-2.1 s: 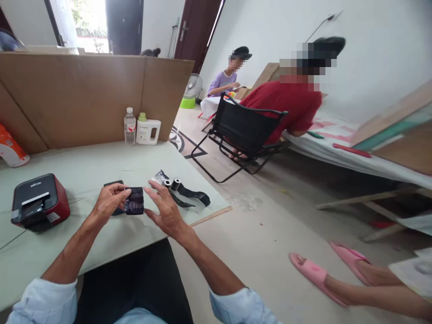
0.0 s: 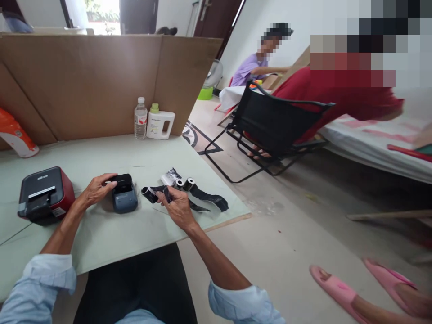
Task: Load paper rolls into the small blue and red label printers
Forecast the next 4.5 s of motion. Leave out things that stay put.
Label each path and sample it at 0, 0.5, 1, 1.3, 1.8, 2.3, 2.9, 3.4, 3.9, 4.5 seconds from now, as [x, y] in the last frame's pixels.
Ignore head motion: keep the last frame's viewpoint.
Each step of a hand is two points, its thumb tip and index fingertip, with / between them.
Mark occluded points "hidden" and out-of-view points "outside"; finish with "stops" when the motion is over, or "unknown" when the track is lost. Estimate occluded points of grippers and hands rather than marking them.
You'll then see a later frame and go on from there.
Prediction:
paper roll with short dark printed strip: [153, 194] [126, 191] [124, 197] stops
left hand: [117, 182]/[119, 175] [117, 177]/[121, 175] [117, 177]/[121, 176] [117, 178]/[121, 176] [117, 189]/[121, 180] [117, 195]/[121, 184] [116, 193]/[119, 183] [115, 193]/[118, 182] [116, 193]/[119, 187] [119, 213]/[120, 191]
right hand: [155, 191]/[159, 202] [136, 188]/[125, 189] [132, 192]/[121, 193] [127, 200]/[122, 197] [128, 207]/[121, 196] [126, 220]/[129, 187] [129, 216]/[127, 187] [127, 216]/[128, 186] [126, 214]/[127, 187] [125, 213]/[127, 187]

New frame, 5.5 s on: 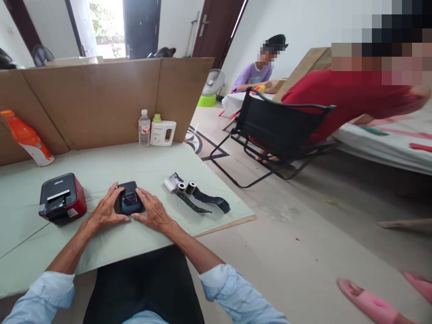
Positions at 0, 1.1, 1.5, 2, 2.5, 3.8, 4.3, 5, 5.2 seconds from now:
small blue label printer: [129, 199] [156, 168] [153, 162] stops
red and black label printer: [63, 199] [63, 199] [63, 199] [70, 205] [122, 198] [118, 198] stops
left hand: [128, 218]/[125, 189] [154, 181]/[152, 157] [118, 183]/[111, 160] [57, 211]/[62, 205] [110, 218]/[108, 197] [106, 213]/[106, 204] [108, 211]/[112, 196] [114, 201]/[114, 189] [116, 209]/[115, 191]
right hand: [132, 215]/[134, 189] [144, 200]/[148, 187] [144, 206]/[146, 194] [81, 218]/[76, 199] [132, 214]/[134, 194] [126, 209]/[129, 182] [127, 208]/[126, 185] [119, 181]/[118, 186] [123, 168]/[126, 173]

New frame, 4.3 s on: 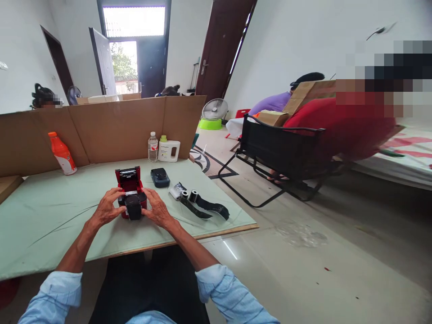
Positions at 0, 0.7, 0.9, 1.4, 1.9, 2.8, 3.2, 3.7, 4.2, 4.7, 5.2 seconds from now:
red and black label printer: [132, 195] [132, 198] [132, 196] [137, 178] stops
paper roll with black strip: [183, 195] [183, 195] [183, 195] [183, 195] [183, 195] [183, 195] [183, 195] [183, 195] [184, 192] [185, 190] [185, 187]
paper roll with black strip: [132, 193] [130, 191] [136, 186] [183, 171] [200, 171] [201, 187] [204, 183] [195, 185] [196, 189] [193, 186] [192, 193]
left hand: [123, 207]/[127, 196] [129, 199]/[129, 191] [130, 206]/[130, 192] [176, 181]/[169, 168] [202, 172]/[200, 173] [172, 186]/[173, 188] [203, 184]/[206, 183] [198, 192]/[199, 186] [192, 194]/[194, 192] [189, 191]/[196, 180] [182, 189]/[185, 188]
right hand: [139, 208]/[139, 188] [134, 184]/[133, 188] [138, 172]/[140, 176] [182, 158]/[186, 162] [221, 162]/[224, 164] [224, 189]/[227, 190] [224, 186]/[228, 188] [224, 193]/[226, 197] [232, 202]/[228, 198] [222, 210]/[217, 203] [228, 204]/[225, 196]

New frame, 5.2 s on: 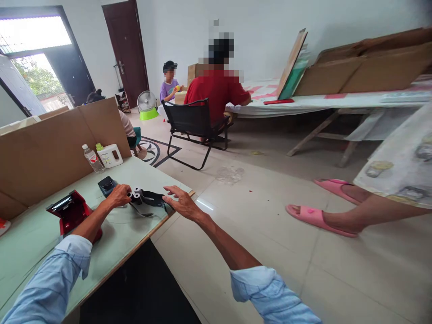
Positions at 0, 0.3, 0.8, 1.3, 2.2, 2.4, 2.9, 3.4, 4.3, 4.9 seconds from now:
red and black label printer: [73, 216] [73, 216] [73, 216] [73, 216] [73, 216] [73, 216] [76, 238] [78, 238] [83, 231] [56, 243]
paper roll with black strip: [131, 195] [125, 195] [119, 223] [90, 230] [89, 229] [89, 230] [88, 234] [89, 237] hidden hidden
left hand: [128, 199]/[132, 196] [121, 202]/[122, 194] [115, 232]/[116, 219] [85, 240]/[88, 231] [77, 234]/[83, 228] [75, 235]/[82, 230] [63, 231]/[70, 223] [63, 228]/[65, 215] [85, 252]/[75, 233] [64, 261]/[46, 241]
right hand: [163, 197]/[161, 189] [148, 196]/[147, 192] [116, 228]/[120, 233] [97, 234]/[99, 238] [90, 227]/[83, 229] [87, 228]/[82, 230] [86, 233]/[82, 233] [90, 235]/[81, 236] [97, 245]/[89, 220] [64, 261]/[67, 225]

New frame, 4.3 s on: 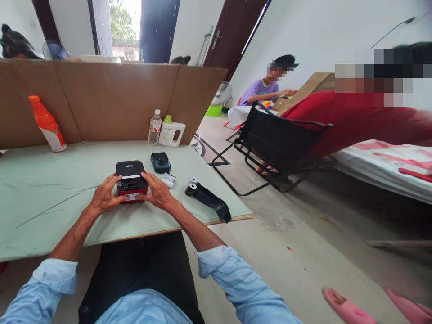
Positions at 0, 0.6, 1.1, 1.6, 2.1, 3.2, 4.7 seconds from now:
small blue label printer: [161, 162] [161, 162] [161, 162] [161, 162] [161, 162] [141, 175] [138, 181]
red and black label printer: [132, 181] [110, 177] [93, 183] [93, 180] [89, 182] stops
white paper roll with printed label: [169, 180] [169, 180] [169, 180] [169, 180] [167, 178] [177, 183] [177, 183]
left hand: [125, 198]/[121, 178] [110, 195]/[101, 171] [93, 197]/[81, 176] [93, 193]/[83, 171] [140, 196]/[144, 185] [139, 188]/[135, 175] unknown
right hand: [136, 198]/[138, 174] [112, 195]/[121, 168] [94, 201]/[105, 173] [111, 201]/[109, 185] [165, 179]/[166, 176] [144, 180]/[147, 172] [137, 193]/[144, 172]

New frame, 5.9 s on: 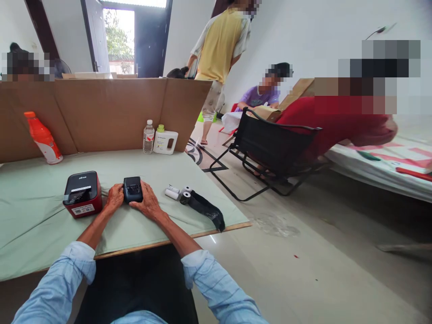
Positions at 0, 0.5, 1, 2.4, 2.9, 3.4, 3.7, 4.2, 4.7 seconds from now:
paper roll with short dark printed strip: hidden hidden hidden [134, 187] [134, 187] [132, 184] [135, 179] [154, 203] [161, 192]
left hand: [122, 189]/[128, 188] [123, 186]/[125, 185] [125, 187]/[125, 180] [127, 182]/[128, 174] [125, 184]/[126, 177] [125, 181]/[126, 175] stops
right hand: [131, 203]/[138, 179] [131, 203]/[139, 179] [131, 203]/[139, 179] [133, 199]/[139, 179] [134, 195]/[138, 179] [136, 185]/[133, 187] [140, 173]/[141, 177] [158, 204]/[156, 203] [174, 194]/[173, 190]

